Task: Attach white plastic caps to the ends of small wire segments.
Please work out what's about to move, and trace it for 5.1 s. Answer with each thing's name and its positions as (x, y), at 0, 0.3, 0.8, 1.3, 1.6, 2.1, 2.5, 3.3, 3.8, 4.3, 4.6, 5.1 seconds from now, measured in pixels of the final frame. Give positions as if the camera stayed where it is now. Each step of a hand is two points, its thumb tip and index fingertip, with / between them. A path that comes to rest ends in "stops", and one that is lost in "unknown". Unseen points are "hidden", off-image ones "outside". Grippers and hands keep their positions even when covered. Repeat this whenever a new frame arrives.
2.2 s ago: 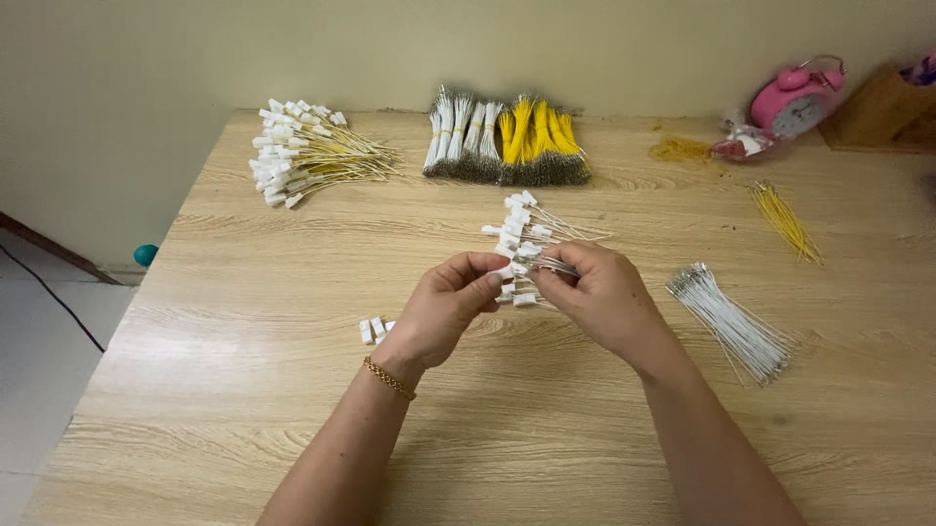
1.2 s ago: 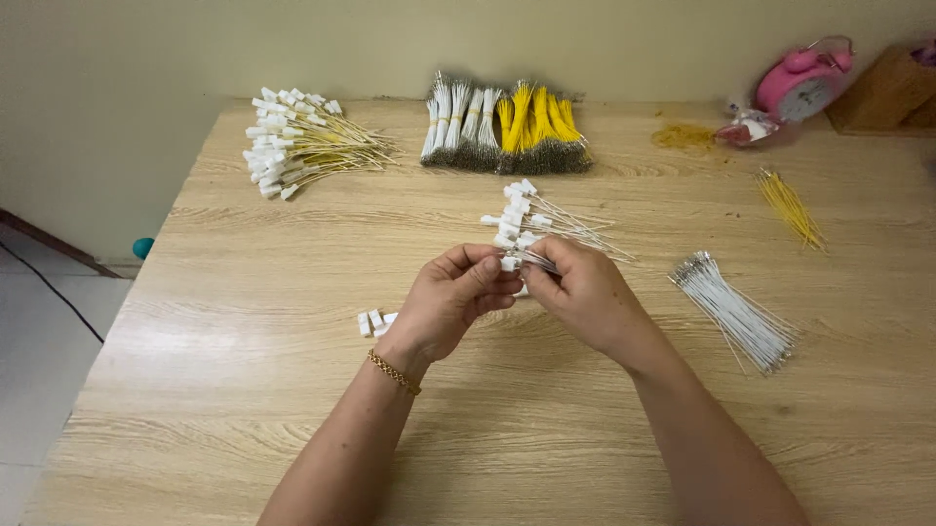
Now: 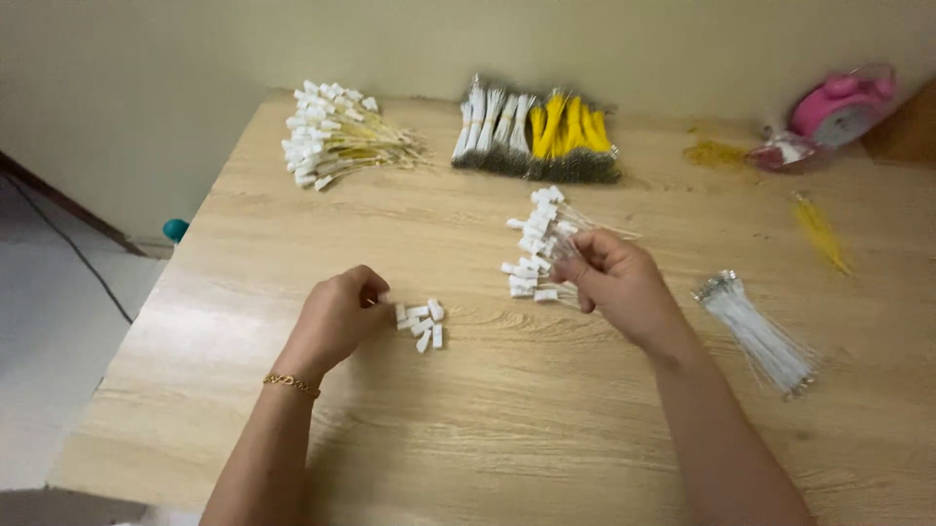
white plastic cap: (385, 298) (481, 248) (542, 264) (526, 255) (532, 259) (532, 257) hidden hidden hidden hidden hidden hidden
white plastic cap: hidden hidden hidden hidden hidden hidden hidden (436, 254) (534, 243) (539, 249) (535, 244) (525, 248)
left hand: (389, 312)/(386, 292) (487, 255)/(482, 235) (539, 262)/(537, 261) (512, 244)/(514, 241) (518, 247)/(521, 242) (519, 246)/(518, 242) (474, 264)/(462, 231) (450, 269)/(440, 241) (516, 236)/(525, 225) (522, 239)/(528, 234) (516, 236)/(522, 236) (529, 253)/(521, 238)
right hand: (557, 262)/(558, 250) (556, 265)/(558, 258) (550, 269)/(550, 262) (559, 273)/(556, 268) (553, 274)/(552, 274) (548, 272)/(547, 274) (555, 276)/(557, 279) (562, 253)/(564, 249) (561, 262)/(561, 254) (553, 266)/(554, 257) (559, 263)/(559, 255) (553, 264)/(551, 262)

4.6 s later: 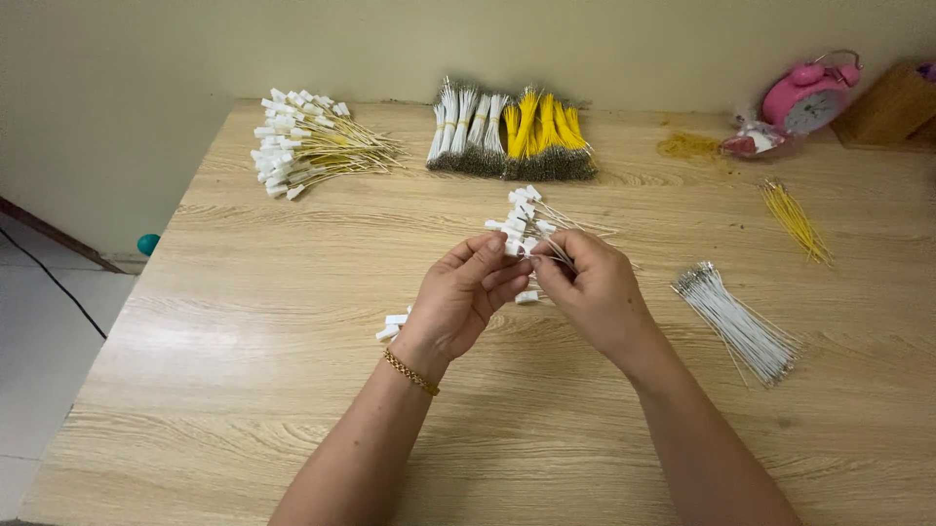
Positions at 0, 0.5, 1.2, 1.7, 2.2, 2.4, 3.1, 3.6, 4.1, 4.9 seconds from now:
small bunch of white wires: (556, 256) (541, 256) (548, 259) (557, 254) (562, 258) (560, 257) (548, 264) (535, 269) (554, 256) (572, 240)
white plastic cap: hidden hidden (420, 314) (473, 271) (509, 257) (510, 260) (512, 260) (506, 266) hidden hidden
white plastic cap: hidden hidden hidden hidden hidden hidden hidden hidden (404, 317) (470, 273)
left hand: (493, 241)/(500, 240) (507, 257)/(499, 242) (431, 325)/(423, 309) (475, 283)/(479, 258) (496, 252)/(499, 243) (493, 252)/(498, 245) (493, 248)/(497, 250) (499, 256)/(494, 249) (420, 332)/(416, 304) (491, 290)/(478, 256)
right hand: (537, 266)/(536, 258) (531, 268)/(529, 266) (537, 266)/(535, 261) (535, 271)/(534, 258) (539, 271)/(537, 258) (538, 270)/(537, 260) (534, 277)/(532, 270) (532, 277)/(526, 277) (550, 270)/(548, 263) (561, 242)/(553, 245)

